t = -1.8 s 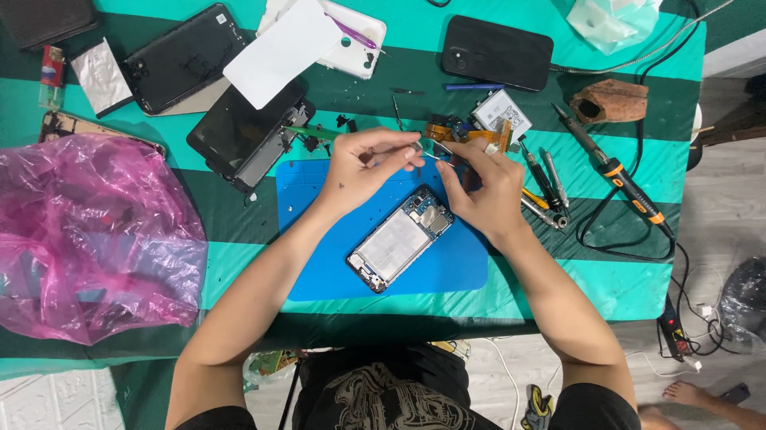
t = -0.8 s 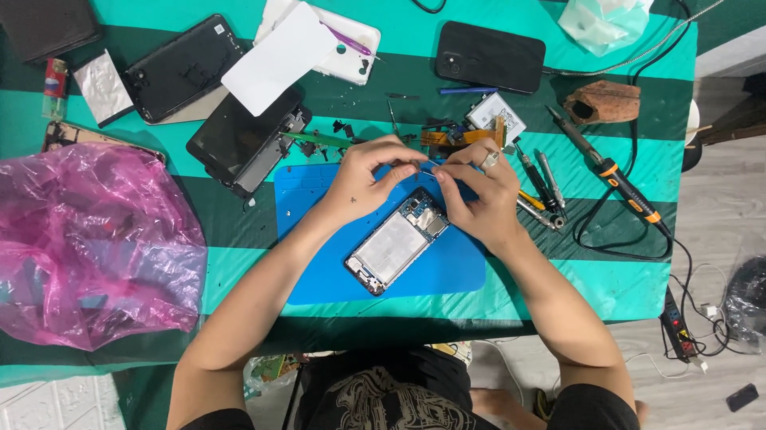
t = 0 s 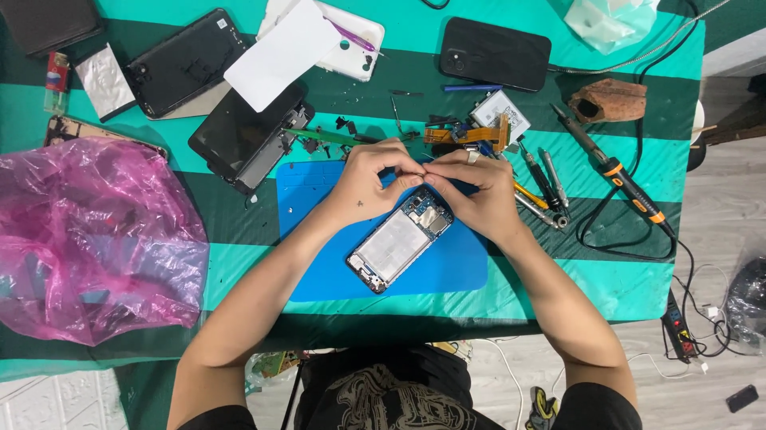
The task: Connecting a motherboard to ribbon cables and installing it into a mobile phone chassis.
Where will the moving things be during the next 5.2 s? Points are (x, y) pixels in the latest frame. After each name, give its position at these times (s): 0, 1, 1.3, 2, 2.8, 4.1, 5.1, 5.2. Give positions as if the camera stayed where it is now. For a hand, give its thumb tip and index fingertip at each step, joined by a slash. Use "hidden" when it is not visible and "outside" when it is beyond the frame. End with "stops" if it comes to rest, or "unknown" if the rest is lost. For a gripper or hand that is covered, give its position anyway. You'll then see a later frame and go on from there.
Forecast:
right hand: (428, 174)/(422, 171) (427, 172)/(427, 169) (437, 168)/(434, 168) (427, 176)/(428, 170) (428, 180)/(428, 176) (423, 190)/(425, 177) (435, 175)/(433, 167) (432, 177)/(432, 170)

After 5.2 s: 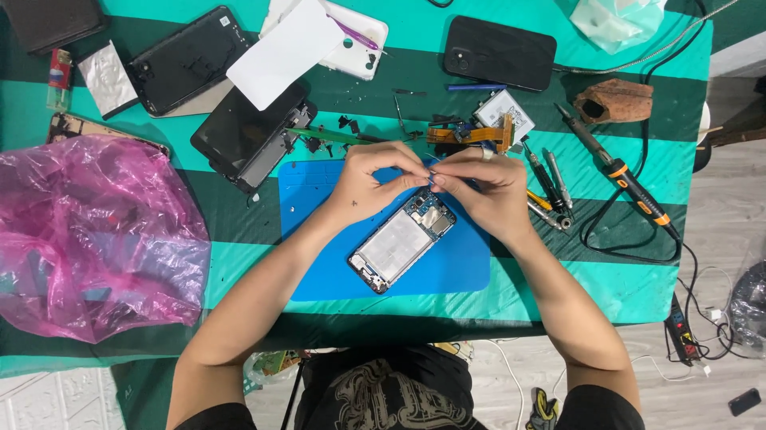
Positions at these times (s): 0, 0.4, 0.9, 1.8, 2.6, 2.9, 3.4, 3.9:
left hand: (429, 173)/(431, 176) (429, 171)/(429, 173) (408, 188)/(410, 181) (418, 174)/(427, 170) (430, 173)/(440, 161) (428, 174)/(440, 168) (422, 166)/(433, 156) (426, 173)/(438, 166)

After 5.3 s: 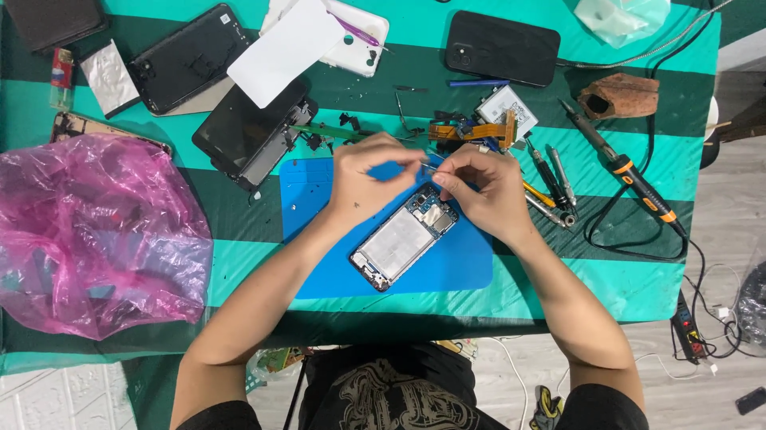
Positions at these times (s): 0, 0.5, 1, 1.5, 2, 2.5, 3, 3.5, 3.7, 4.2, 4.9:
left hand: (417, 161)/(427, 159) (421, 167)/(434, 166) (415, 156)/(427, 151) (428, 161)/(435, 151) (429, 164)/(432, 143) (425, 161)/(427, 150) (425, 163)/(427, 153) (427, 162)/(432, 160) (428, 161)/(434, 163) (425, 162)/(426, 156) (423, 160)/(423, 153)
right hand: (437, 174)/(438, 176) (437, 173)/(439, 178) (448, 164)/(453, 154) (440, 165)/(450, 143) (442, 168)/(453, 162) (439, 172)/(453, 174) (441, 169)/(461, 171) (437, 173)/(456, 177) (438, 173)/(459, 175) (444, 170)/(470, 171) (442, 172)/(467, 172)

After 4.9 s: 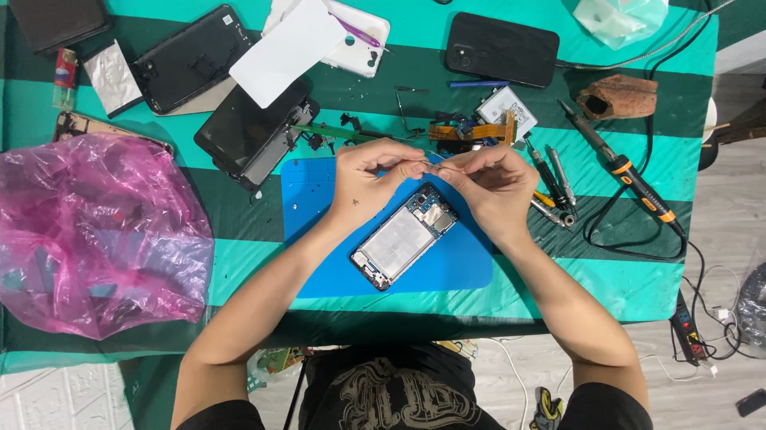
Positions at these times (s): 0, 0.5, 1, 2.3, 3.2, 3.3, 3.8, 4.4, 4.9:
left hand: (423, 159)/(424, 152) (424, 161)/(423, 151) (422, 171)/(422, 161) (423, 176)/(423, 167) (432, 167)/(429, 160) (434, 166)/(428, 167) (433, 164)/(410, 184) (436, 163)/(402, 191) (435, 165)/(398, 193)
right hand: (442, 171)/(467, 171) (439, 172)/(465, 178) (441, 199)/(445, 213) (434, 201)/(441, 211) (442, 164)/(468, 163) (443, 165)/(469, 165) (445, 167)/(473, 175) stops

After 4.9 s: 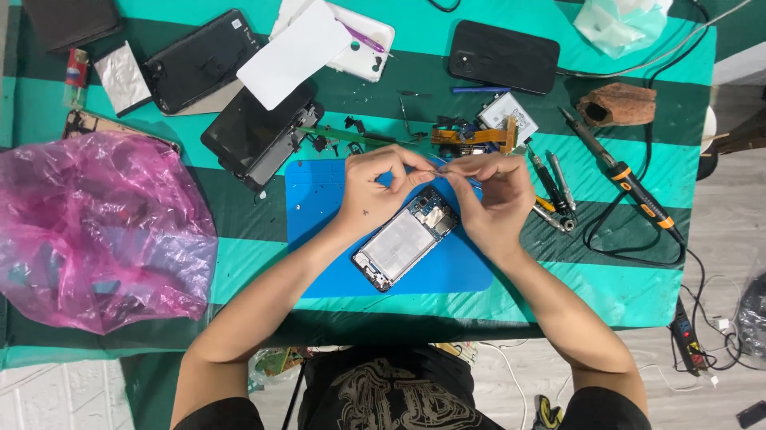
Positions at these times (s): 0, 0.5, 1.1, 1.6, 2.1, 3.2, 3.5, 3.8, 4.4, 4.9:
right hand: (447, 171)/(480, 180) (445, 173)/(476, 178) (447, 170)/(476, 176) (445, 169)/(479, 168) (441, 174)/(476, 169) (443, 172)/(479, 168) (454, 159)/(488, 157) (449, 163)/(484, 159) stops

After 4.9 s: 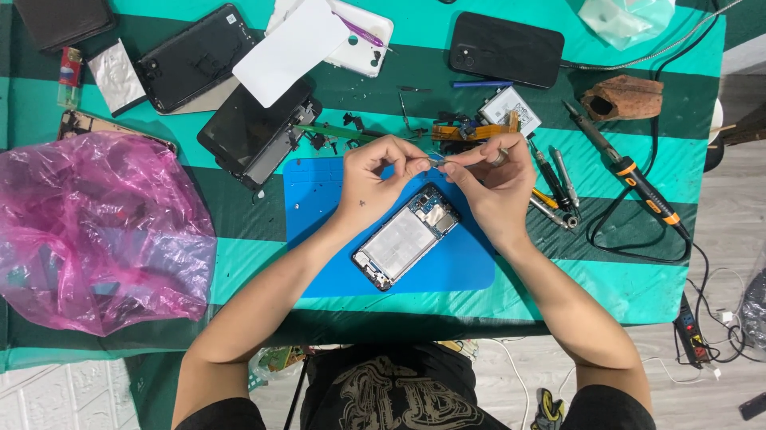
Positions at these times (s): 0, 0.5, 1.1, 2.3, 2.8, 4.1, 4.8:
left hand: (431, 159)/(406, 179) (430, 159)/(407, 181) (431, 161)/(424, 166) (433, 169)/(442, 162) (417, 154)/(425, 141) (429, 172)/(439, 157) (431, 175)/(439, 157)
right hand: (447, 161)/(481, 154) (452, 158)/(485, 151) (442, 167)/(474, 160) (440, 174)/(442, 164) (458, 160)/(457, 158) (438, 167)/(440, 169) (432, 168)/(435, 164)

